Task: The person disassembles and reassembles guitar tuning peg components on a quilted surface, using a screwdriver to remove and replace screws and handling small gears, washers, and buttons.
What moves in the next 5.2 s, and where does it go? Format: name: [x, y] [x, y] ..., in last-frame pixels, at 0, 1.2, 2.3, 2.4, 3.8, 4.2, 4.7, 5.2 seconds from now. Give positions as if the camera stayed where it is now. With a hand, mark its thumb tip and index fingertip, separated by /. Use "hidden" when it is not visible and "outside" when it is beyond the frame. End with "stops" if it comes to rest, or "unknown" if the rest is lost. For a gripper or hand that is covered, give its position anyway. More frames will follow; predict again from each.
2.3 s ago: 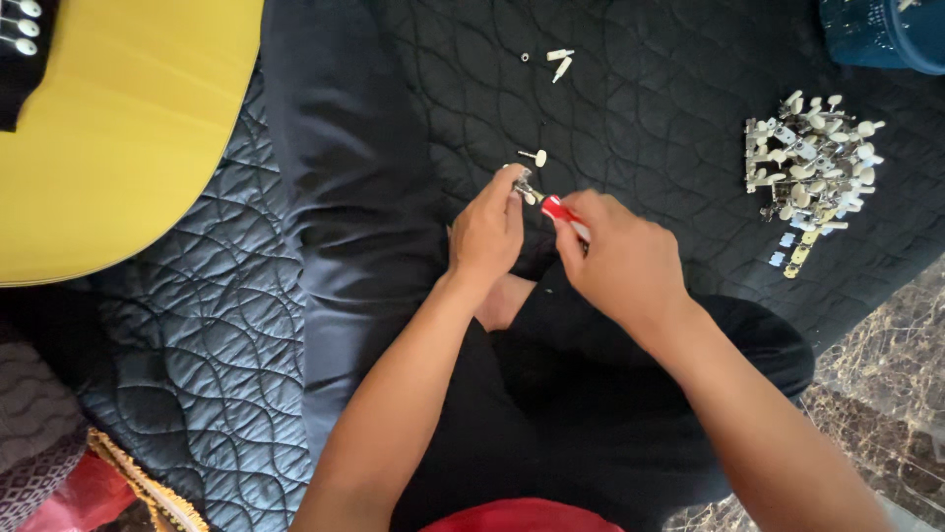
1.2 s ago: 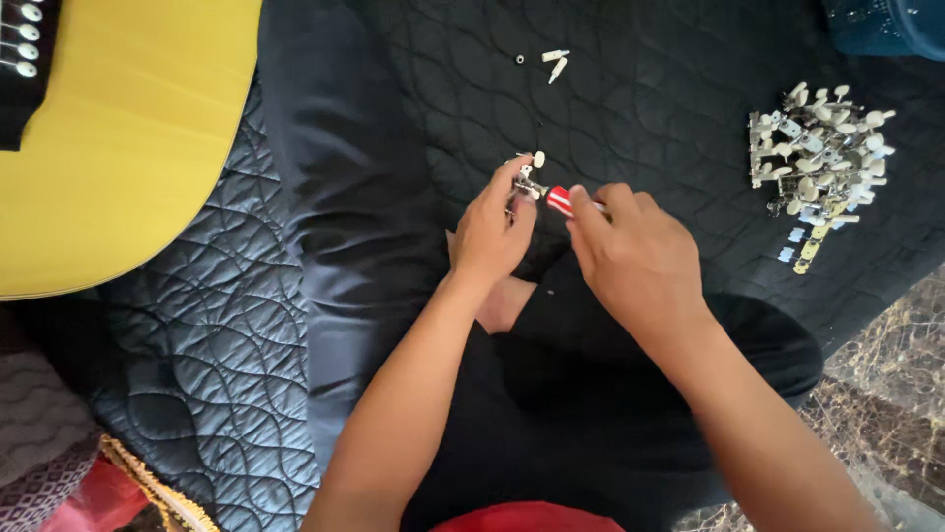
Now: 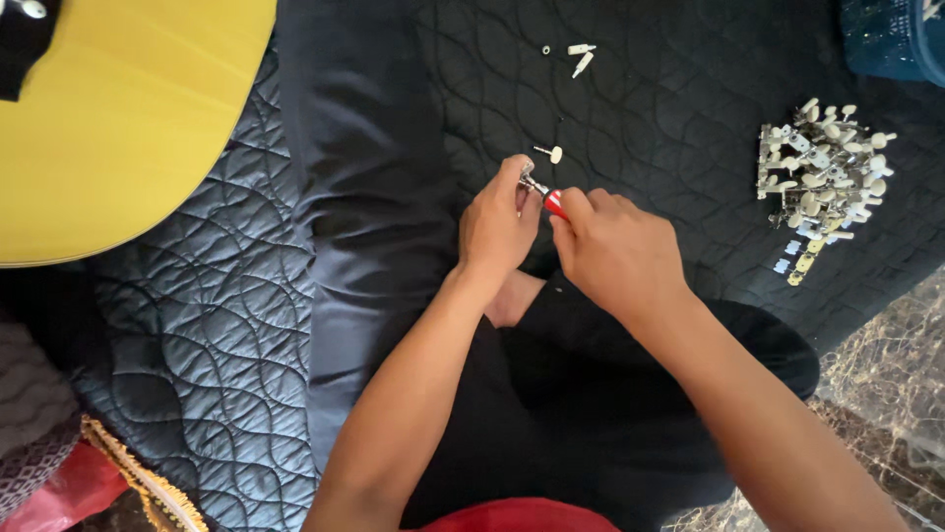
red-handled screwdriver: [555, 202] [586, 215] [572, 225] [571, 225] [598, 209] [580, 216] [619, 204] [594, 224]
metal tuning machine plate: [524, 185] [522, 187] [519, 203] [518, 203] [551, 230] [542, 203] [528, 176] [540, 181]
left hand: [535, 197]/[528, 164] [547, 194]/[533, 168] [515, 180]/[542, 180] [514, 180]/[541, 180] [557, 205]/[563, 201] [540, 200]/[546, 184] [531, 188]/[534, 159] [540, 191]/[548, 160]
right hand: [561, 220]/[580, 220] [580, 228]/[588, 207] [570, 241]/[571, 216] [569, 241]/[571, 218] [579, 229]/[585, 215] [578, 235]/[595, 198] [619, 221]/[632, 182] [598, 241]/[601, 213]

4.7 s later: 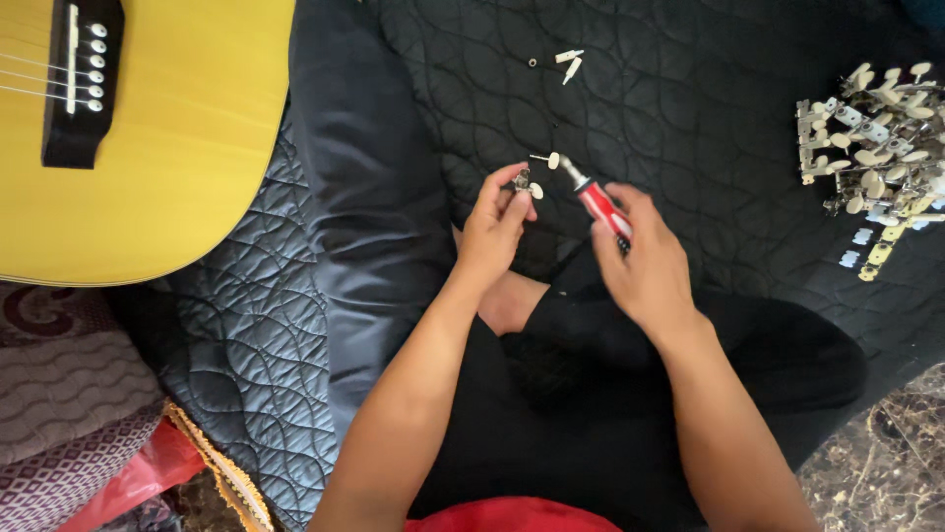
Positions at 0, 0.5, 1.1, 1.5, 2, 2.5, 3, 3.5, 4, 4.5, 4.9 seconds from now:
red-handled screwdriver: [598, 204] [574, 226] [581, 235] [571, 240] [560, 243] [562, 247] [560, 233] [565, 240] [567, 234] [619, 195] [618, 203]
metal tuning machine plate: [521, 185] [529, 188] [535, 200] [533, 203] [529, 209] [526, 215] [523, 213] [530, 220] [522, 219] [502, 253] [446, 383]
left hand: [524, 195]/[525, 167] [530, 198]/[536, 168] [537, 209]/[546, 179] [535, 211]/[542, 187] [531, 223]/[534, 203] [526, 227]/[528, 216] [523, 222]/[525, 209] [532, 234]/[534, 225] [525, 232]/[525, 226] [499, 246]/[510, 227] [410, 357]/[451, 311]
right hand: [598, 220]/[610, 180] [581, 242]/[582, 214] [581, 243]/[585, 220] [568, 248]/[576, 227] [560, 250]/[566, 233] [558, 252]/[561, 233] [554, 239]/[554, 226] [561, 252]/[569, 243] [554, 250]/[555, 244] [615, 234]/[627, 194] [610, 263]/[629, 219]

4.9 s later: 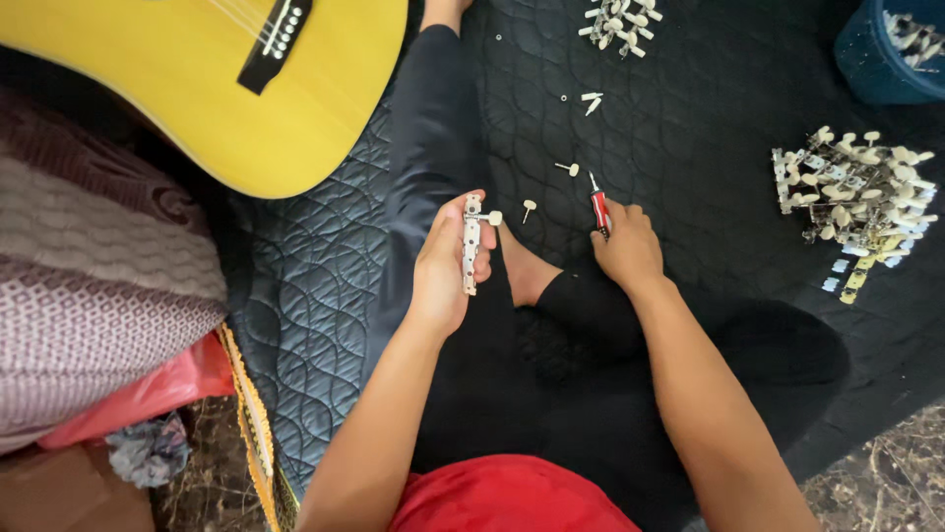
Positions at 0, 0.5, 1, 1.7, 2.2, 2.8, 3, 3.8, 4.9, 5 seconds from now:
metal tuning machine plate: [471, 247] [485, 300] [558, 210] [579, 57] [622, 49] [644, 43] [652, 37] [648, 37] stops
tuning key with white button: [527, 208] hidden hidden hidden [674, 36] [651, 45] [655, 51] [647, 53] hidden hidden
left hand: [451, 212]/[481, 195] [441, 262]/[506, 225] [546, 158]/[597, 138] [579, 45]/[578, 49] [616, 62]/[627, 51] [630, 53]/[647, 60] [638, 45]/[652, 53] [632, 47]/[647, 51] [627, 39]/[625, 67] [630, 37]/[626, 66]
right hand: [594, 236]/[608, 204] [608, 218]/[625, 185] [618, 230]/[623, 193] [555, 191]/[555, 196] [678, 62]/[672, 42] [652, 64]/[650, 55] [659, 69]/[659, 59] [642, 73]/[640, 56] [634, 82]/[626, 67] [637, 96]/[633, 73]

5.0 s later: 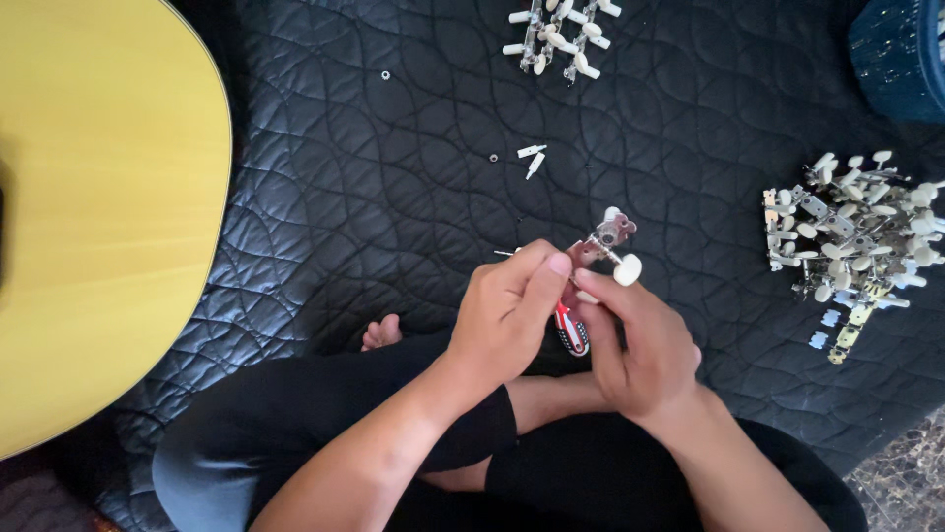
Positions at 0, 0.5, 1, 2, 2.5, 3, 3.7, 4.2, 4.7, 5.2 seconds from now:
metal tuning machine plate: [585, 251] [584, 271] [567, 273] [562, 244] [600, 247] [620, 302] [638, 304] [612, 301] [602, 363] [603, 368]
tuning key with white button: hidden [583, 306] [570, 308] [569, 276] [595, 271] [594, 311] [608, 317] [599, 299] [588, 340] [591, 344]
left hand: [564, 254]/[560, 297] [565, 274]/[565, 312] [543, 283]/[541, 313] [541, 260]/[558, 299] [576, 268]/[593, 269] [590, 305]/[610, 282] [596, 313]/[628, 290] [615, 315]/[594, 274] [589, 352]/[536, 339] [585, 359]/[536, 349]
right hand: [584, 304]/[577, 269] [600, 321]/[592, 304] [578, 322]/[578, 300] [567, 294]/[570, 263] [600, 277]/[607, 265] [619, 313]/[597, 254] [618, 318]/[615, 309] [617, 313]/[617, 289] [601, 351]/[594, 328] [601, 354]/[598, 333]

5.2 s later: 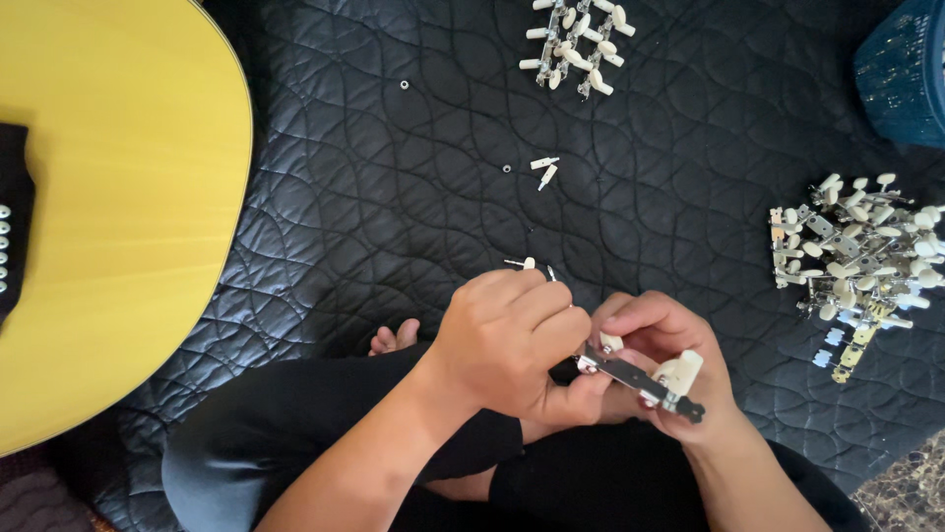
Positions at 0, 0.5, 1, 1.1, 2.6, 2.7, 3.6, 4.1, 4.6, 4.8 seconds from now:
metal tuning machine plate: [617, 369] [617, 281] [612, 258] [610, 258] [636, 280] [642, 284] [635, 266] [613, 261] [579, 250] [532, 218]
tuning key with white button: [604, 346] [625, 303] [624, 290] [624, 290] [613, 278] [618, 280] [635, 292] [620, 290] [575, 292] [539, 266]
left hand: [602, 358]/[552, 348] [593, 299]/[592, 327] [595, 286]/[610, 317] [595, 286]/[612, 314] [584, 305]/[594, 285] [590, 303]/[597, 285] [613, 284]/[618, 293] [591, 285]/[586, 318] [556, 270]/[549, 303] [514, 242]/[516, 287]
right hand: [614, 356]/[611, 336] [639, 322]/[623, 294] [640, 308]/[632, 281] [641, 308]/[632, 280] [633, 299]/[644, 282] [637, 303]/[623, 258] [636, 303]/[629, 266] [607, 302]/[622, 275] [585, 320]/[606, 288] [565, 257]/[577, 245]

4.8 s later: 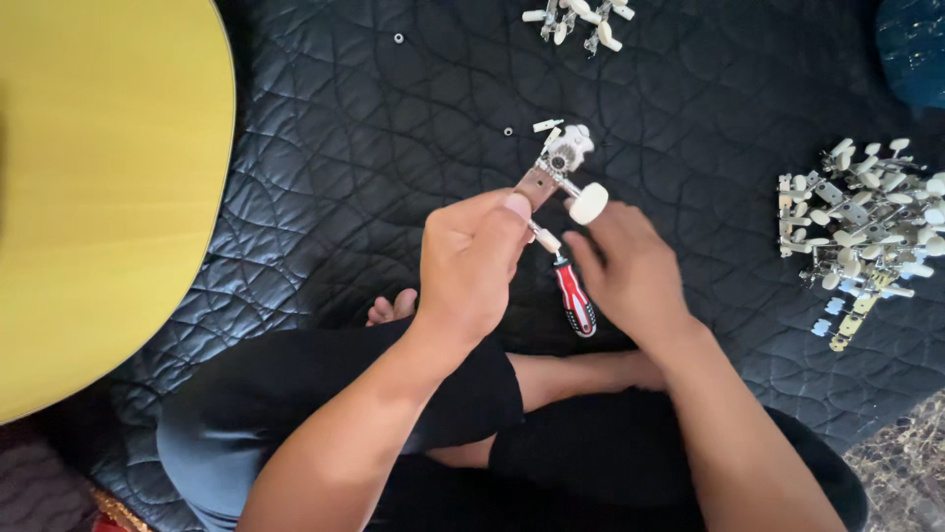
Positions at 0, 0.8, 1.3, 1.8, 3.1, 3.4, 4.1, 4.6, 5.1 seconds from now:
metal tuning machine plate: [537, 185] [490, 126] [514, 109] [622, 193] [666, 256] [659, 257] [660, 254] [622, 224] [631, 244]
tuning key with white button: [543, 236] [519, 152] [547, 139] [633, 235] [662, 295] [658, 293] [655, 285] [631, 254] [620, 258]
left hand: [517, 210]/[520, 258] [484, 153]/[517, 174] [508, 159]/[547, 161] [594, 224]/[607, 242] [624, 279]/[670, 244] [628, 281]/[672, 248] [621, 281]/[656, 240] [591, 248]/[617, 211] [622, 271]/[621, 222]
right hand: [568, 228]/[581, 215] [560, 227]/[553, 193] [570, 176]/[564, 156] [659, 250]/[652, 225] [686, 251]/[701, 245] [673, 251]/[694, 250] [685, 269]/[692, 229] [629, 265]/[641, 245] [618, 275]/[626, 243]

